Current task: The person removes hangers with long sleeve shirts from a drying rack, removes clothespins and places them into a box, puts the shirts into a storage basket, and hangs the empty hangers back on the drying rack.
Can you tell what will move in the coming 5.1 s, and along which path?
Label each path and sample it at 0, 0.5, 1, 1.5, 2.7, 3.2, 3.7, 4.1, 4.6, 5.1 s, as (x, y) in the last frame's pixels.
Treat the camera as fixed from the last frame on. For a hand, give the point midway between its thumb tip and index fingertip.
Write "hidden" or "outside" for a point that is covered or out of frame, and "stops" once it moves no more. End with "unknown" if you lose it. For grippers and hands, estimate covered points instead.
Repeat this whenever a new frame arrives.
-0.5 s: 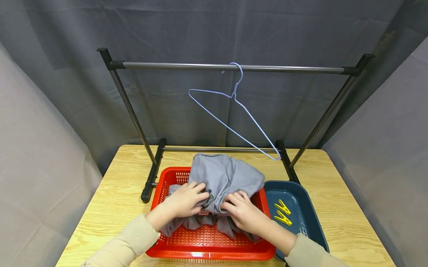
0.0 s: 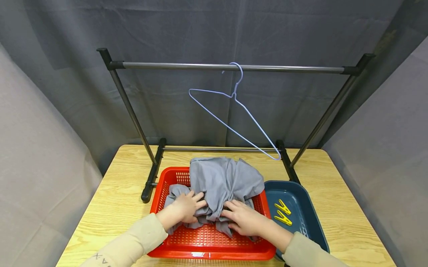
gray long sleeve shirt: (218, 193) (218, 194) (218, 194) (217, 197) (217, 197) (217, 197) (217, 197) (217, 197) (216, 202) (215, 206)
left hand: (208, 211) (208, 214) (207, 212) (207, 183) (209, 166) (209, 166) (210, 167) (208, 168) (208, 180) (208, 197)
right hand: (230, 218) (231, 221) (232, 215) (243, 179) (253, 166) (252, 165) (256, 163) (253, 162) (238, 180) (233, 197)

